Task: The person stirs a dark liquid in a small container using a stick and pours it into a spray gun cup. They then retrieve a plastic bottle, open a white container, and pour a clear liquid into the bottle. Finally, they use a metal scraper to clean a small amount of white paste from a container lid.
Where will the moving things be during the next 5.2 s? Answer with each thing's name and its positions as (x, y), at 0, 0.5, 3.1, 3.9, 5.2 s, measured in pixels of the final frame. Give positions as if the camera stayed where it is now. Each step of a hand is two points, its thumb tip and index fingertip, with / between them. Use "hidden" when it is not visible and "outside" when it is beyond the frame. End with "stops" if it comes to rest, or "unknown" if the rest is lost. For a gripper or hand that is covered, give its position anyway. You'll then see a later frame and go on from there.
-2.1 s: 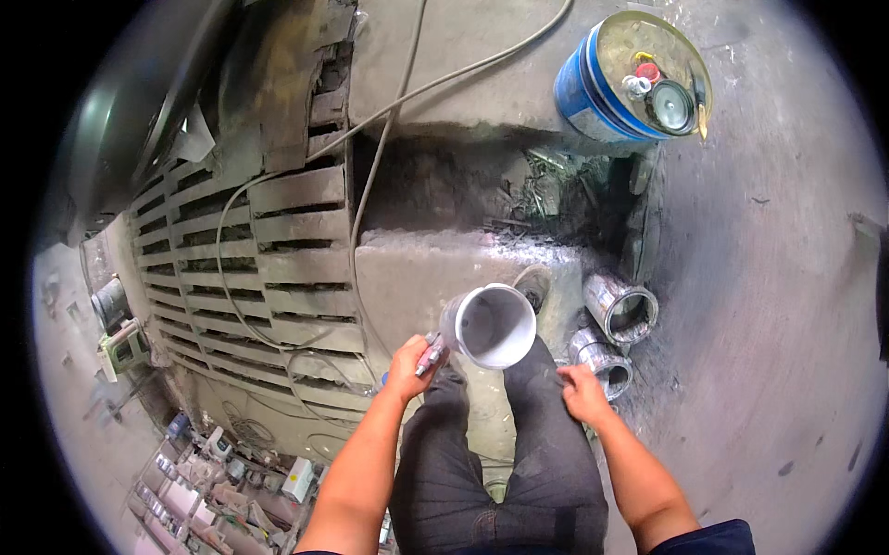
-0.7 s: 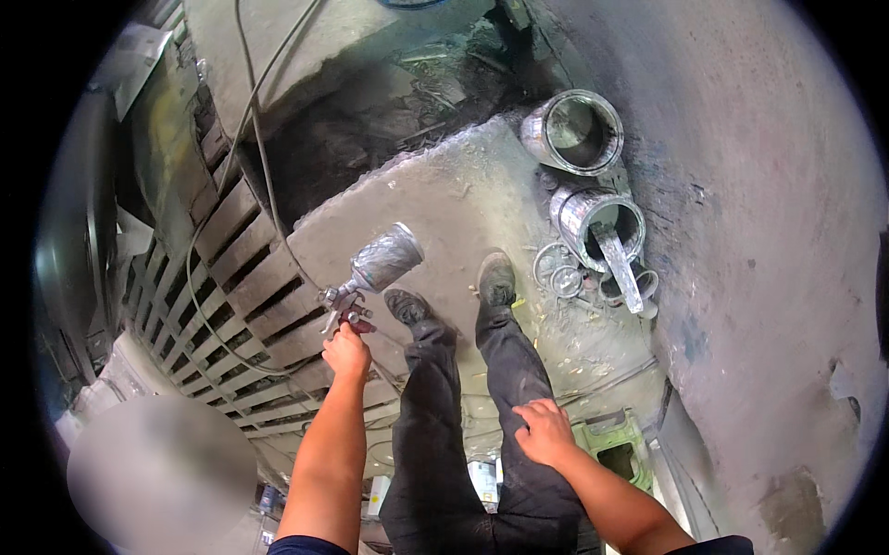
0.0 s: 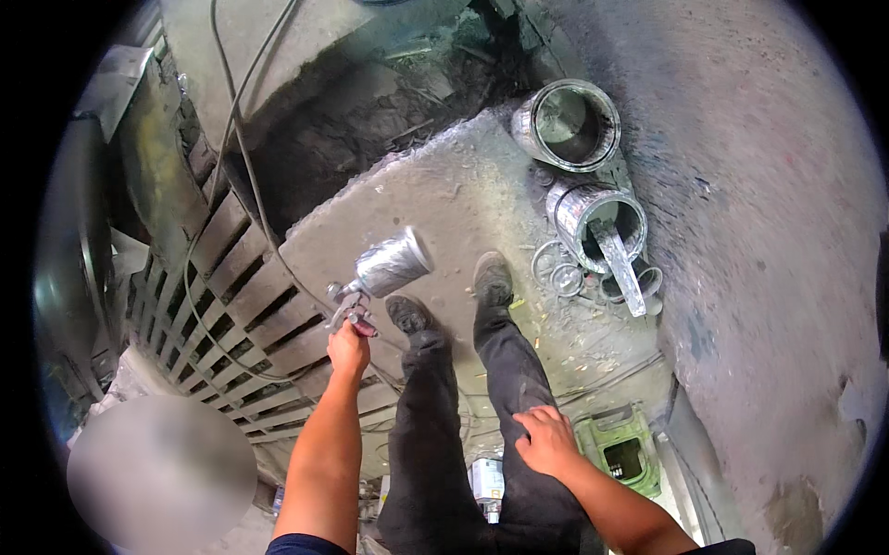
metal spray gun with cup: (378, 276) (431, 235) hidden hidden hidden
left hand: (361, 332)/(359, 329) (402, 277)/(404, 273) outside outside outside
right hand: (522, 438)/(518, 416) (519, 446)/(517, 426) (289, 458)/(287, 450) outside outside

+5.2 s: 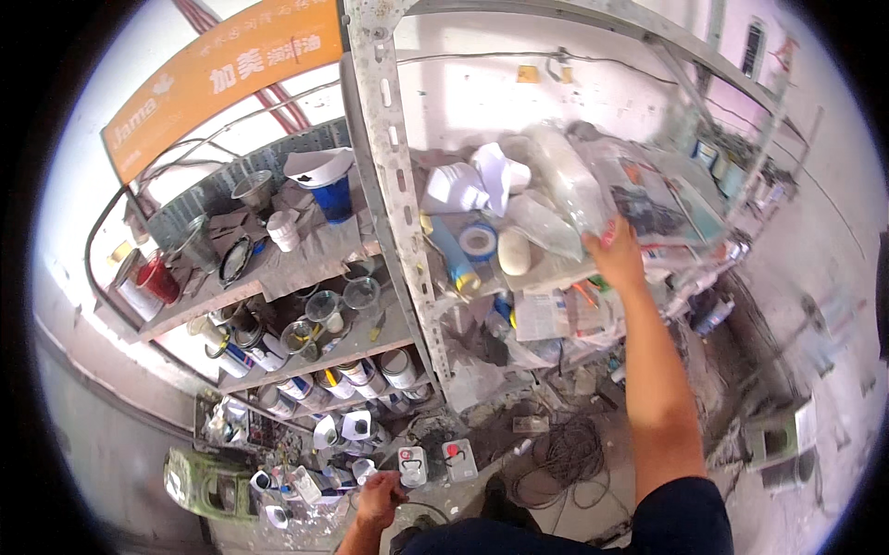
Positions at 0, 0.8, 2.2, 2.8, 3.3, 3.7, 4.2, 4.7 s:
plastic sleeve of stacked clear cups: (569, 180) (616, 288) outside outside outside outside outside outside
clear plastic mixing cup: hidden hidden hidden hidden hidden hidden (424, 495) (442, 524)
left hand: (392, 474)/(396, 480) (450, 460)/(445, 442) (374, 538)/(320, 517) (374, 537)/(338, 520) (373, 539)/(348, 521) (369, 534)/(356, 518) (365, 531)/(343, 513) (381, 529)/(334, 512)
right hand: (583, 243)/(612, 218) (567, 409)/(602, 369) (450, 532)/(444, 518) outside/(424, 552) (416, 512)/(406, 499) (403, 493)/(406, 483) (425, 491)/(420, 478) (431, 512)/(422, 511)

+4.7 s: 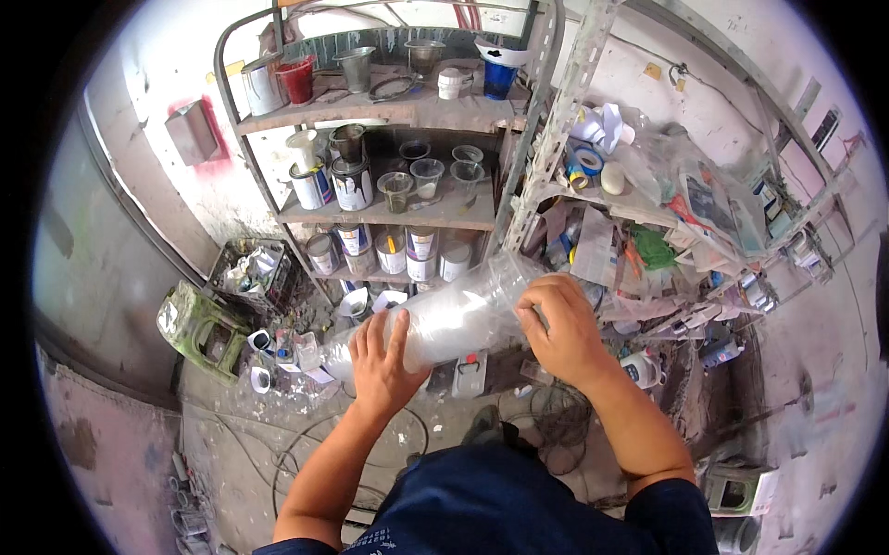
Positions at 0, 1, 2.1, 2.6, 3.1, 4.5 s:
plastic sleeve of stacked clear cups: (442, 323) (479, 322) (614, 286) (662, 149) (674, 163) hidden
clear plastic mixing cup: (535, 322) (578, 391) (705, 316) (704, 374) (628, 326) (396, 432)
left hand: (422, 364)/(404, 311) (451, 362)/(446, 308) (579, 331)/(572, 268) (685, 132)/(650, 126) (616, 350)/(601, 323) (411, 445)/(388, 433)
right hand: (527, 310)/(527, 298) (551, 341)/(557, 326) (698, 325)/(705, 309) (721, 382)/(720, 379) (639, 323)/(640, 316) (513, 442)/(510, 439)

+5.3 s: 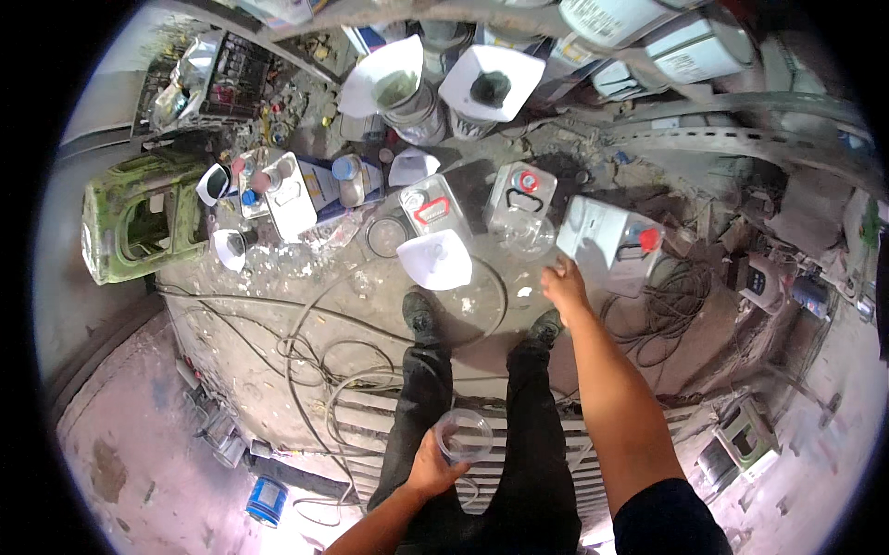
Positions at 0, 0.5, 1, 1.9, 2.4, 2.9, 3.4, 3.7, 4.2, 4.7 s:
clear plastic mixing cup: (463, 437) (455, 438) (455, 429) (510, 237) (498, 242) (519, 237) stops
used clear plastic cup: (526, 233) (479, 225) (176, 187) hidden hidden hidden hidden hidden hidden hidden
white rectangular metal can: (608, 244) (608, 244) (608, 244) (608, 244) (614, 240) (620, 248) (627, 240) (616, 238) (611, 234) (609, 231)
left hand: (470, 462)/(446, 421) (467, 460)/(443, 430) (473, 446)/(447, 418) (520, 247)/(498, 220) (510, 262)/(486, 236) (581, 281)/(576, 251) (629, 246)/(655, 238) (625, 239)/(634, 236) (622, 237)/(628, 230) (626, 237)/(625, 228)
right hand: (546, 270)/(555, 263) (548, 254)/(555, 244) (351, 223)/(372, 165) (593, 278)/(648, 252) (594, 270)/(652, 251) (617, 266)/(652, 250) (588, 265)/(640, 245) stops

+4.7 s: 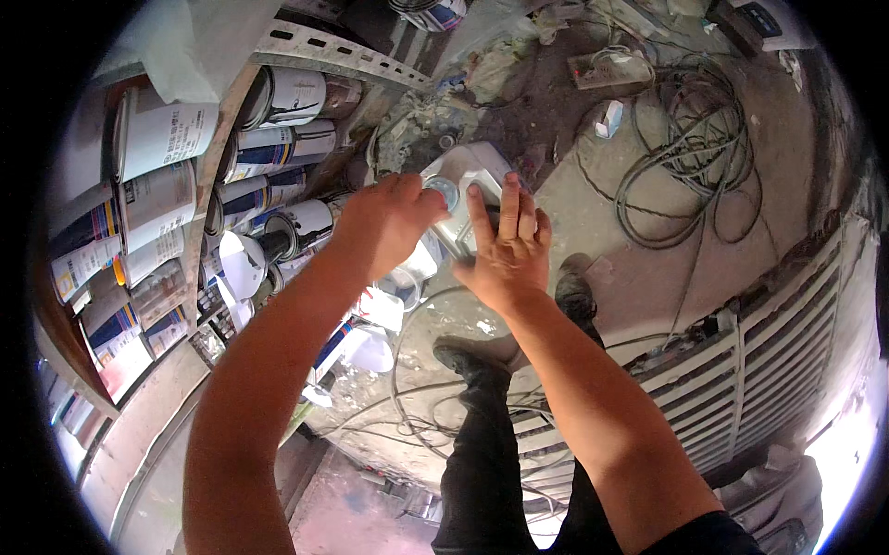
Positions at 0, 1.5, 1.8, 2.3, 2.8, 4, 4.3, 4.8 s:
white rectangular metal can: (465, 194) (464, 201) (472, 200) (488, 188) (531, 214) (526, 314) stops
red plastic can cap: hidden (367, 227) (392, 220) stops
left hand: (431, 217)/(422, 209) (380, 224)/(369, 225) (400, 226)/(382, 218) (482, 444)/(482, 445) (499, 471)/(495, 470) (512, 437)/(487, 430) stops
right hand: (463, 263)/(473, 188) (465, 263)/(476, 189) (468, 262)/(479, 188) (473, 259)/(478, 181) (538, 273)/(502, 190) (423, 346)/(437, 276) (416, 344)/(433, 275) (415, 341)/(434, 271)

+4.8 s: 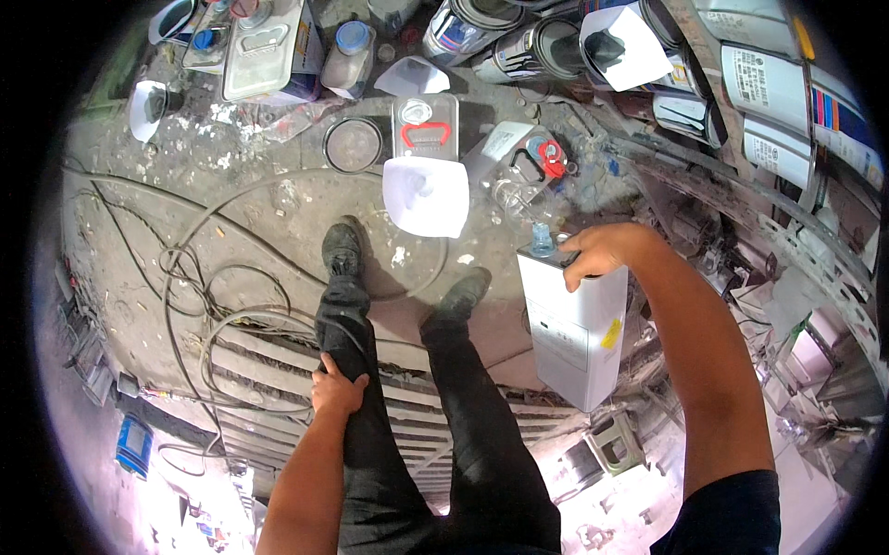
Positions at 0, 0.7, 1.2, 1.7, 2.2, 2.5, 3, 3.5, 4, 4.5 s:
white rectangular metal can: (575, 323) (577, 329) (575, 329) (573, 327) (569, 325) (564, 322) (565, 325) (569, 324) (551, 309) (570, 272)
right hand: (578, 292)/(572, 249) (578, 296)/(574, 256) (577, 297)/(572, 257) (574, 296)/(570, 254) (575, 302)/(565, 254) (573, 304)/(568, 257) (571, 299)/(565, 253) (572, 298)/(567, 251) (574, 321)/(567, 262) (591, 302)/(625, 261)

